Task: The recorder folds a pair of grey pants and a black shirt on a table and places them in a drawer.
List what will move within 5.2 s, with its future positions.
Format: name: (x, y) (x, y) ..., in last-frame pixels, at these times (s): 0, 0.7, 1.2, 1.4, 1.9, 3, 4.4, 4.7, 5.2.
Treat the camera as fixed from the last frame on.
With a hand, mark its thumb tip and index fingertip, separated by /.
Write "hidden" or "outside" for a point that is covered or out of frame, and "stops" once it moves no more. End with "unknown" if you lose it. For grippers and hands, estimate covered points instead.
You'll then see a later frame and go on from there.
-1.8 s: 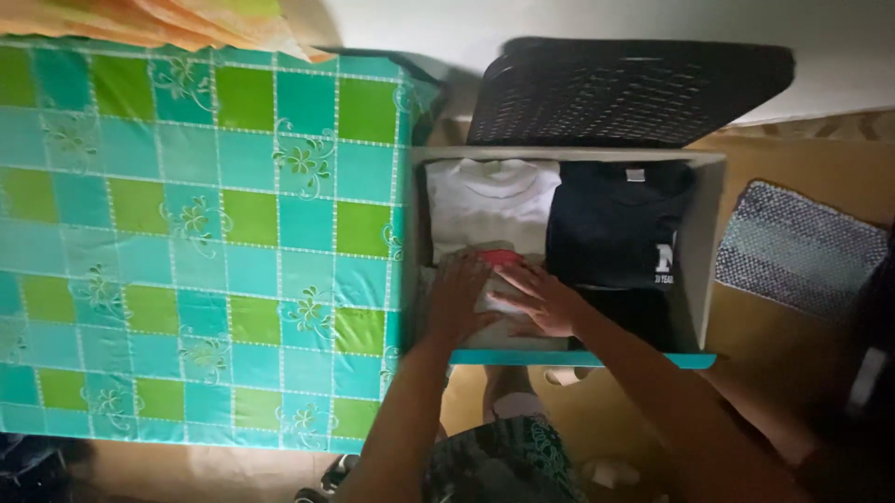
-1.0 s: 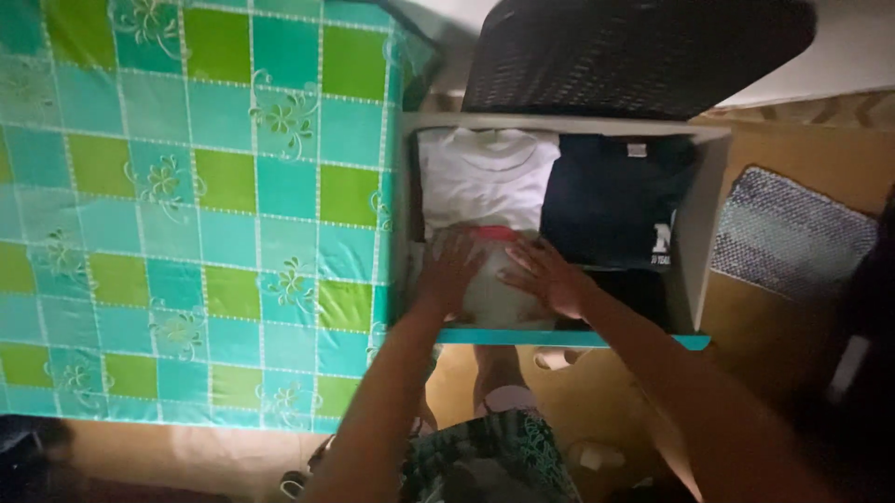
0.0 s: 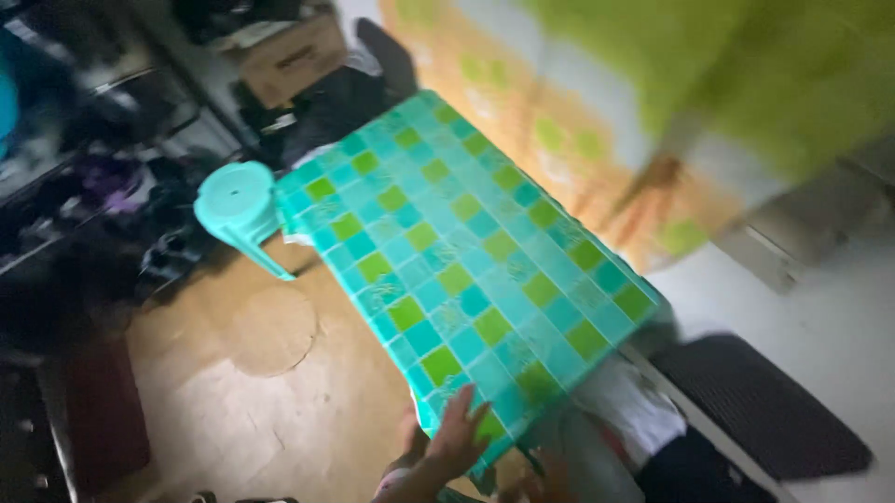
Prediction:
black shirt: (350, 112) (350, 112) (350, 112) (350, 112) (350, 112) (345, 18) (431, 162) (437, 210) (423, 165)
left hand: (490, 447)/(491, 407) (340, 385)/(322, 358) (283, 262)/(269, 249) (244, 215)/(228, 203) (262, 162)/(262, 153) (276, 63)/(300, 76) (330, 49)/(326, 50) (369, 167)/(368, 152) (410, 216)/(422, 208)
right hand: (524, 475)/(529, 460) (425, 353)/(433, 334) (334, 244)/(340, 233) (295, 175)/(300, 165) (287, 111)/(292, 104) (344, 10)/(357, 3) (498, 251)/(496, 248) (455, 317)/(460, 317) (459, 252)/(457, 248)

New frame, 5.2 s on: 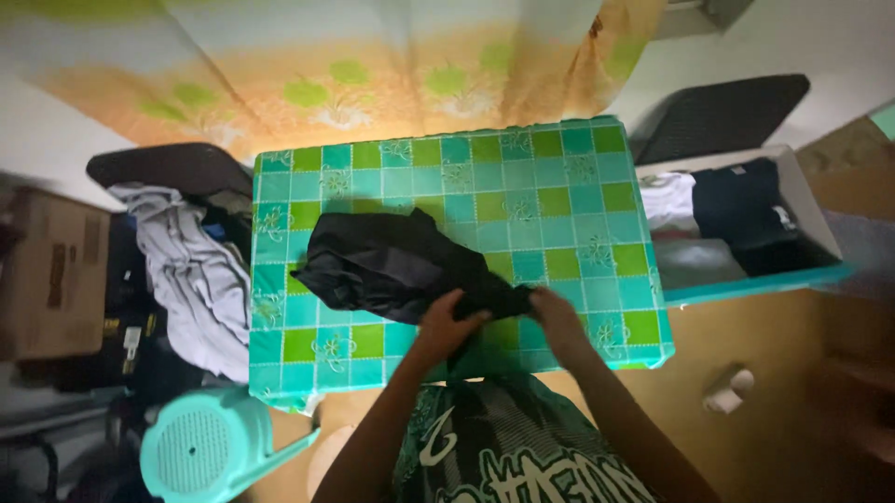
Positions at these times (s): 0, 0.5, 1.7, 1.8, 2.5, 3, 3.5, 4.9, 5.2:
black shirt: (403, 268) (451, 278) (470, 275) (472, 260) (451, 270) (454, 257) (420, 306) (432, 280) (434, 267)
left hand: (486, 321)/(474, 303) (476, 297)/(475, 307) (341, 330)/(335, 307) (404, 312)/(379, 274) (433, 248)/(428, 239) (394, 268)/(399, 273) (390, 307)/(409, 270) (374, 297)/(379, 261) (382, 303)/(397, 259)
right hand: (535, 299)/(524, 296) (580, 274)/(580, 263) (555, 277)/(554, 253) (522, 281)/(519, 256) (513, 272)/(510, 253) (544, 226)/(547, 208) (436, 325)/(429, 309) (478, 246)/(477, 238) (462, 296)/(467, 276)

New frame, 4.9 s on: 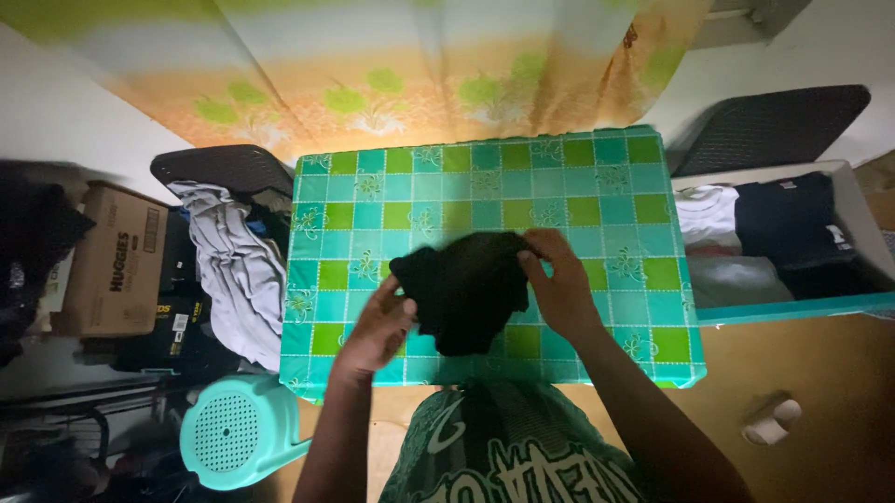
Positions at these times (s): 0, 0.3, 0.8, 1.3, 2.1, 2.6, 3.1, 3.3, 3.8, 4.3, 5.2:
black shirt: (466, 289) (466, 278) (426, 284) (479, 289) (452, 296) (456, 289) (434, 288) (413, 289) (405, 289) (435, 298) (462, 244)
left hand: (416, 303)/(420, 267) (423, 309)/(439, 267) (400, 309)/(376, 269) (404, 337)/(394, 354) (387, 290)/(413, 259) (369, 336)/(363, 331) (364, 295)/(418, 269) (316, 311)/(386, 275) (315, 318)/(376, 285) (341, 306)/(384, 290) (328, 327)/(330, 319)
right hand: (520, 258)/(518, 250) (498, 307)/(503, 288) (526, 294)/(523, 286) (605, 234)/(589, 232) (467, 345)/(458, 333) (588, 245)/(580, 227) (466, 334)/(456, 330) (468, 333)/(457, 322) (461, 316)/(450, 312) (547, 278)/(530, 277) (610, 179)/(604, 178)

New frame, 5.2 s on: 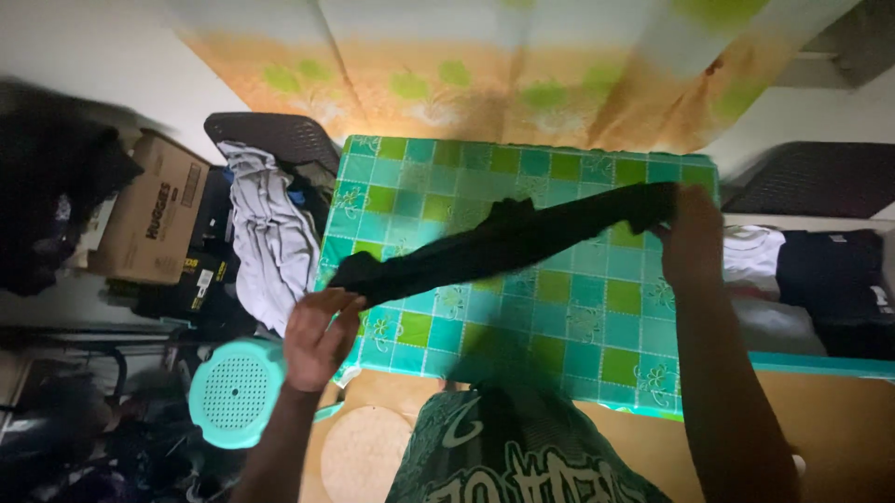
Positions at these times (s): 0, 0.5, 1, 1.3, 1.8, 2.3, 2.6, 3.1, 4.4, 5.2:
black shirt: (503, 243) (511, 280) (498, 282) (470, 272) (481, 295) (438, 296) (389, 256) (418, 211) (534, 288) (534, 288)
left hand: (360, 308)/(364, 301) (467, 345)/(461, 319) (427, 350)/(426, 331) (363, 328)/(357, 313) (340, 358)/(335, 323) (298, 369)/(298, 344) (231, 321)/(222, 312) (405, 371)/(391, 350) (390, 339)/(379, 332) (369, 329)/(360, 322)
right hand: (663, 197)/(655, 196) (638, 306)/(644, 305) (567, 330)/(574, 319) (567, 300)/(574, 296) (590, 290)/(573, 270) (593, 242)/(586, 226) (514, 134)/(520, 121) (567, 77)/(566, 71) (614, 405)/(602, 415) (695, 358)/(679, 361)

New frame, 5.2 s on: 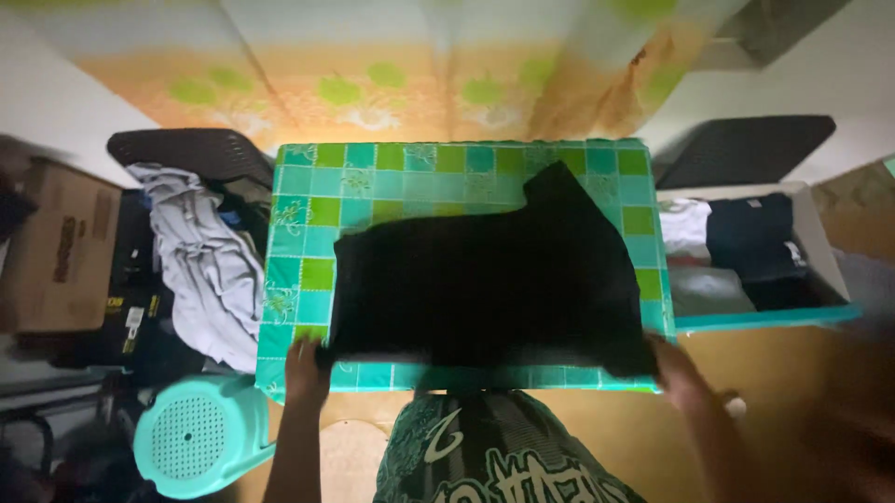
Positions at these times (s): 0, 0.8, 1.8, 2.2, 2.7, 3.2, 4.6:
black shirt: (489, 286) (523, 141) (479, 287) (468, 273) (471, 257) (462, 260) (473, 285)
left hand: (328, 349)/(318, 343) (209, 202)/(219, 208) (346, 421)/(346, 401) (330, 372)/(319, 359) (339, 357)/(327, 358) (319, 373)/(314, 372) (326, 392)/(325, 391)
right hand: (642, 334)/(628, 338) (785, 255)/(776, 240) (630, 376)/(642, 368) (629, 263)/(639, 254) (621, 289)/(637, 281) (626, 286)/(622, 292) (649, 329)/(654, 333)

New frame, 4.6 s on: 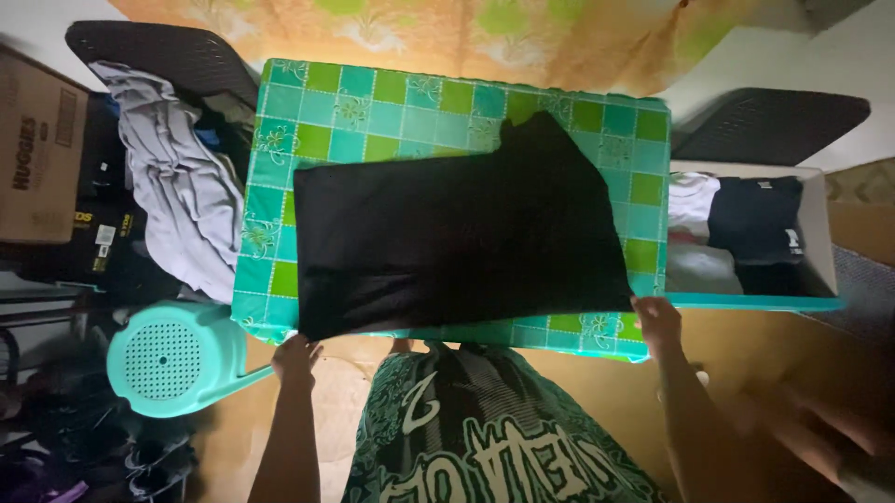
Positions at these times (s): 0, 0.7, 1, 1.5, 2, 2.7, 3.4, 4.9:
black shirt: (461, 238) (460, 242) (461, 244) (468, 248) (477, 241) (484, 236) (491, 248) (481, 247)
left hand: (300, 334)/(299, 332) (359, 299)/(334, 269) (366, 299)/(332, 267) (497, 282)/(496, 265) (546, 236)/(540, 226) (559, 280)/(558, 261) (401, 338)/(387, 305) (348, 181)/(347, 171)
right hand: (633, 298)/(636, 302) (556, 274)/(560, 249) (559, 281)/(565, 247) (581, 239)/(591, 224) (582, 221)/(587, 213) (628, 282)/(625, 268) (625, 353)/(623, 323) (651, 172)/(643, 170)

